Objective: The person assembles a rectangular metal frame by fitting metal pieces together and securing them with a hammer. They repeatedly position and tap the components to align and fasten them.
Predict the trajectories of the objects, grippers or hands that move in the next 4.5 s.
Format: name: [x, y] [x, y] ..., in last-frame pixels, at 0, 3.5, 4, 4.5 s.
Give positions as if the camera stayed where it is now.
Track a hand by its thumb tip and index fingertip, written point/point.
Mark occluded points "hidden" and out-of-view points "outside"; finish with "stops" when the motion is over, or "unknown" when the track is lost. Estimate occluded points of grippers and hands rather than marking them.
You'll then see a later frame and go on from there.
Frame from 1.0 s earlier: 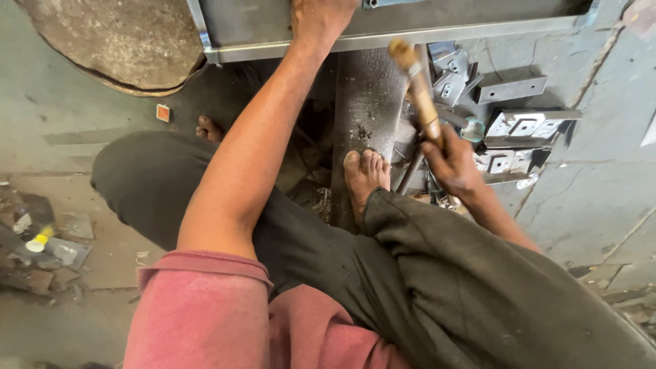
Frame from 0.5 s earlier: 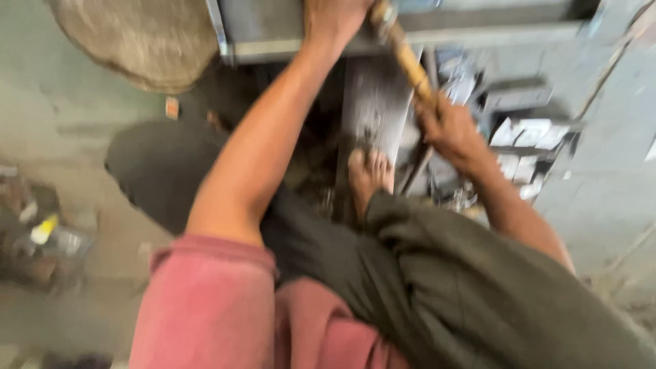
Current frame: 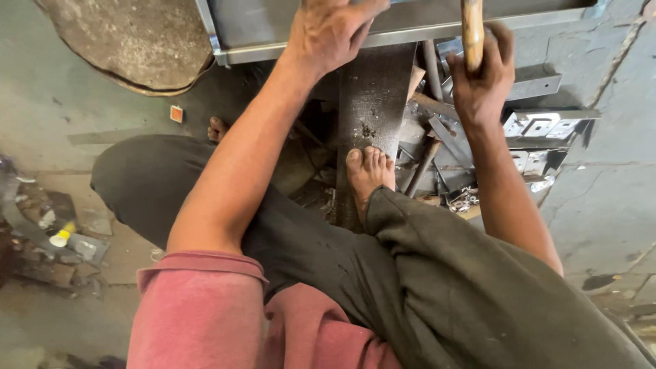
wooden-handled ball-peen hammer: [473, 31] [511, 162] [441, 78] [411, 120]
rectangular metal frame with central bracket: [405, 15] hidden hidden outside
right hand: [453, 59]/[470, 46] [448, 129]/[454, 125] [437, 116]/[444, 114] [428, 136]/[439, 124]

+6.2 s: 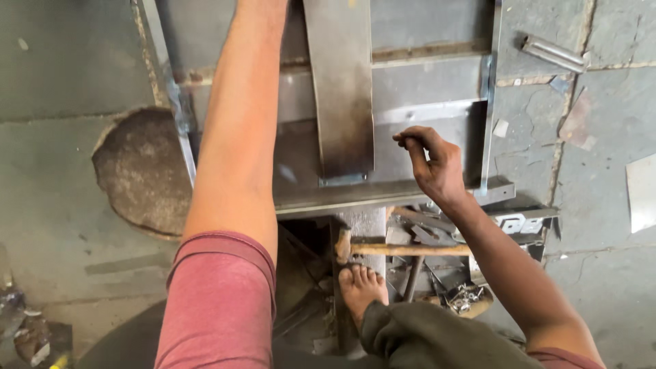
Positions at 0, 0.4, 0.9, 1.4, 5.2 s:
wooden-handled ball-peen hammer: [398, 249] [398, 249] [398, 249] [398, 249] [515, 84]
rectangular metal frame with central bracket: [336, 72] [340, 84] [348, 109] [350, 109] [336, 97]
right hand: [408, 139]/[405, 132] [414, 18]/[412, 12] outside outside [490, 116]/[501, 103]

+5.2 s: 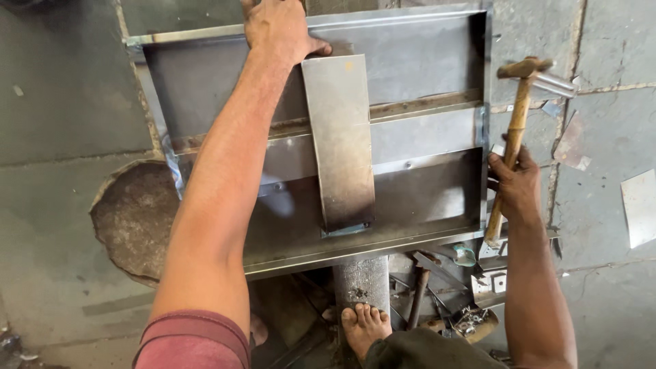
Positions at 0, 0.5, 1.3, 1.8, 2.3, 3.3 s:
wooden-handled ball-peen hammer: [516, 133] [516, 123] [413, 84] [411, 81] [425, 98] [405, 223]
left hand: [328, 53]/[291, 14] [328, 41]/[300, 30] stops
right hand: [489, 154]/[501, 139] [486, 154]/[496, 143] [421, 128]/[428, 91] [416, 123]/[424, 88] [428, 139]/[442, 104] [396, 242]/[406, 237]

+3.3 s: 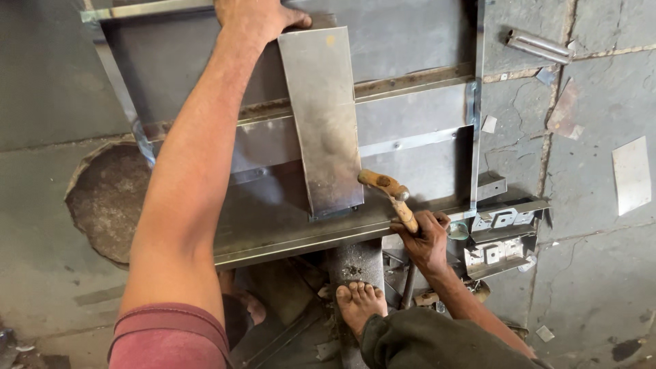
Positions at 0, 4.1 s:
right hand: [392, 226]/[402, 221] [355, 15]/[352, 4]

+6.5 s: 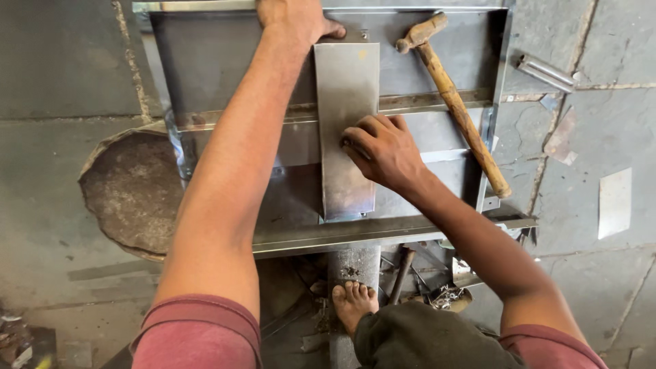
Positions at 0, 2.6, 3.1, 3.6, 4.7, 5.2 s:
rectangular metal frame with central bracket: [338, 121] hidden hidden [358, 175] [341, 159] [351, 139]
right hand: [353, 152]/[354, 136] [362, 273]/[358, 262] [364, 294]/[363, 282] [396, 303]/[393, 293] [412, 68]/[431, 58] [433, 44]/[444, 36]

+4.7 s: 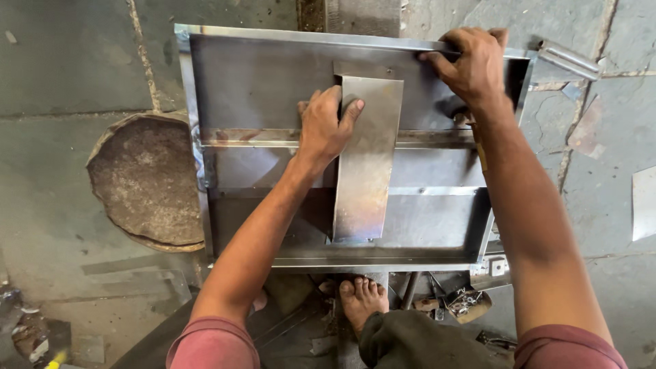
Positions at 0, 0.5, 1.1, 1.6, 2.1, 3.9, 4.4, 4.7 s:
wooden-handled ball-peen hammer: [477, 141] [477, 141] [477, 141] [465, 143] [380, 86] hidden hidden hidden
rectangular metal frame with central bracket: [354, 152] [364, 132] [361, 140] [358, 140] [353, 136] [363, 134] stops
left hand: [362, 105]/[344, 110] [372, 83]/[356, 86] [373, 81]/[349, 66] [369, 83]/[347, 67] [373, 81]/[339, 70] [368, 76]/[351, 65] stops
right hand: [423, 61]/[443, 50] [445, 37]/[456, 29] [486, 85]/[505, 63] [472, 173]/[480, 157] [419, 118]/[421, 82] unknown

